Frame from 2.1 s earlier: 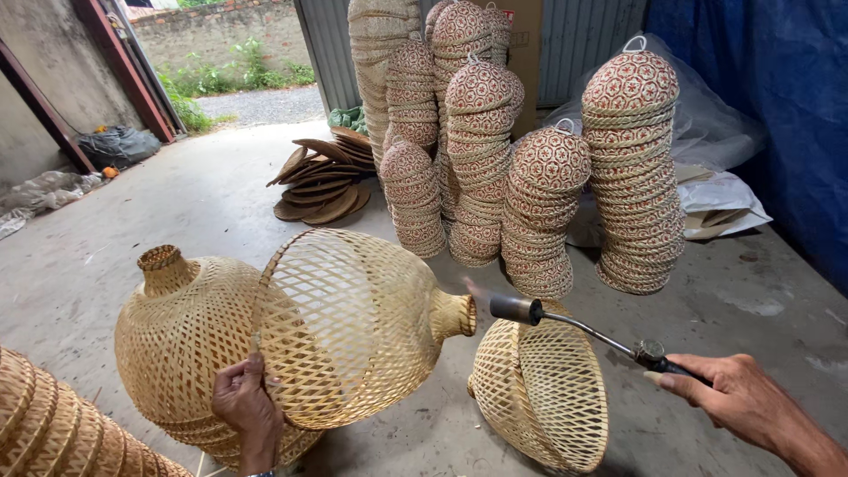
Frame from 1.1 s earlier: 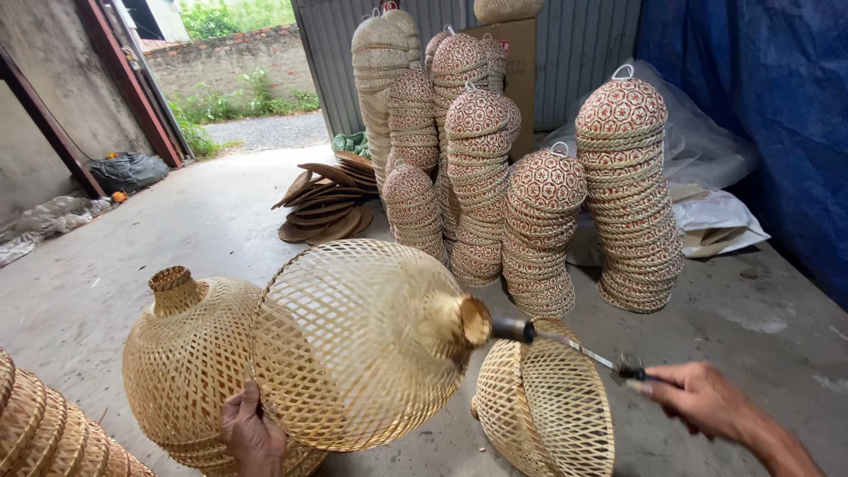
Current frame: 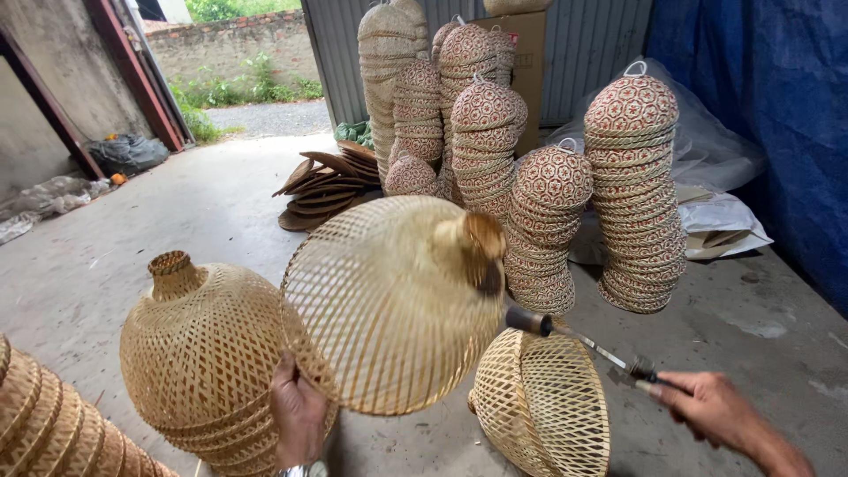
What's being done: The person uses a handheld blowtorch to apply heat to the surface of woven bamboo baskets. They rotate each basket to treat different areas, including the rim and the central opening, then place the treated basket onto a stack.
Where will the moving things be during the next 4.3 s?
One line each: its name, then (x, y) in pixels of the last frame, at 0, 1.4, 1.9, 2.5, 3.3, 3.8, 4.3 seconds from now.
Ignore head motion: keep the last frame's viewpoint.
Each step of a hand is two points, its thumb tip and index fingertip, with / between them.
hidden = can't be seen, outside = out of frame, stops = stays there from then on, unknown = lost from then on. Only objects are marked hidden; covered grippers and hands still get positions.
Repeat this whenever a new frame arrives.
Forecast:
handheld gas blowtorch: (599, 350) hidden hidden (621, 308) (646, 327) (654, 326) (660, 330)
woven bamboo basket with neck: (395, 302) (203, 319) (207, 330) stops
woven bamboo basket with neck: (541, 404) (541, 404) (541, 404) (541, 404) (559, 388) (549, 415) (534, 425)
left hand: (283, 353)/(292, 354) (169, 406)/(174, 402) (333, 372)/(332, 366) (491, 395)/(468, 358) (522, 435)/(508, 392) outside/(499, 451) (462, 450)/(434, 440)

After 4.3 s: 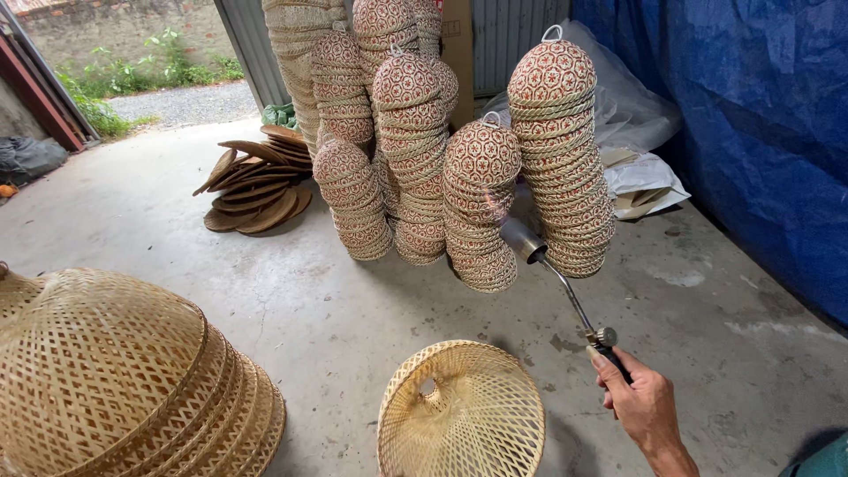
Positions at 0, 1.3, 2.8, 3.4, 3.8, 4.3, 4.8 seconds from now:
handheld gas blowtorch: (575, 302) (464, 376) (546, 334) (546, 352) (536, 369) (515, 408) (514, 409)
woven bamboo basket with neck: (461, 413) (452, 395) (416, 370) (400, 362) (382, 361) (368, 366) (376, 394)
left hand: (403, 441)/(376, 434) (404, 459)/(406, 434) (381, 449)/(379, 432) (378, 449)/(374, 434) (375, 449)/(372, 433) (387, 449)/(384, 437) (356, 460)/(338, 470)
right hand: (598, 357)/(597, 350) (505, 414)/(511, 390) (579, 374)/(602, 380) (580, 392)/(604, 406) (573, 410)/(592, 419) (555, 444)/(568, 448) (552, 431)/(565, 432)

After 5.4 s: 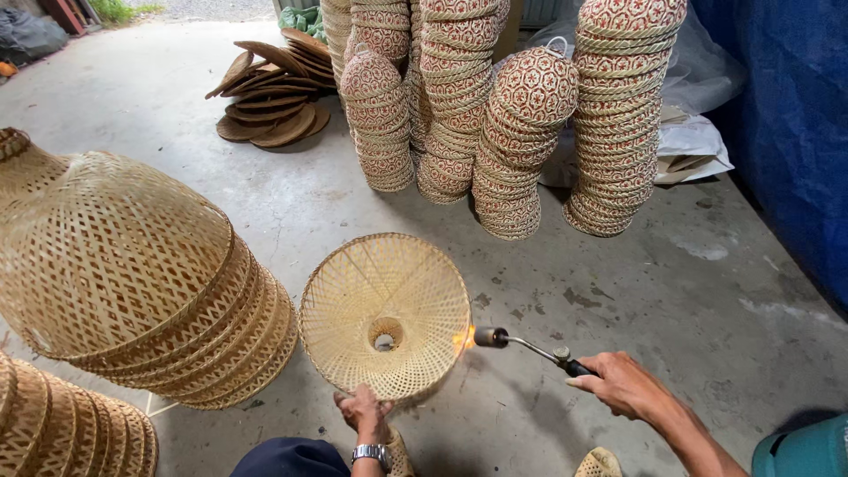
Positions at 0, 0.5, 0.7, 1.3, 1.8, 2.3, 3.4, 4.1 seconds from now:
handheld gas blowtorch: (538, 350) (526, 332) (528, 355) (524, 363) (527, 347) (505, 306) (513, 333) (585, 307)
woven bamboo basket with neck: (384, 318) (373, 322) (365, 315) (362, 322) (385, 278) (460, 272) (492, 287) (480, 283)
left hand: (363, 378)/(353, 379) (367, 390)/(345, 403) (354, 387)/(324, 400) (376, 388)/(377, 384) (387, 370)/(355, 351) (419, 368)/(397, 345) (438, 375)/(421, 354) (432, 372)/(411, 344)
right hand: (573, 380)/(588, 390) (554, 362)/(571, 369) (564, 374)/(570, 377) (566, 382)/(568, 382) (569, 381)/(572, 381) (531, 355)/(534, 354) (535, 374)/(546, 368) (614, 351)/(625, 333)

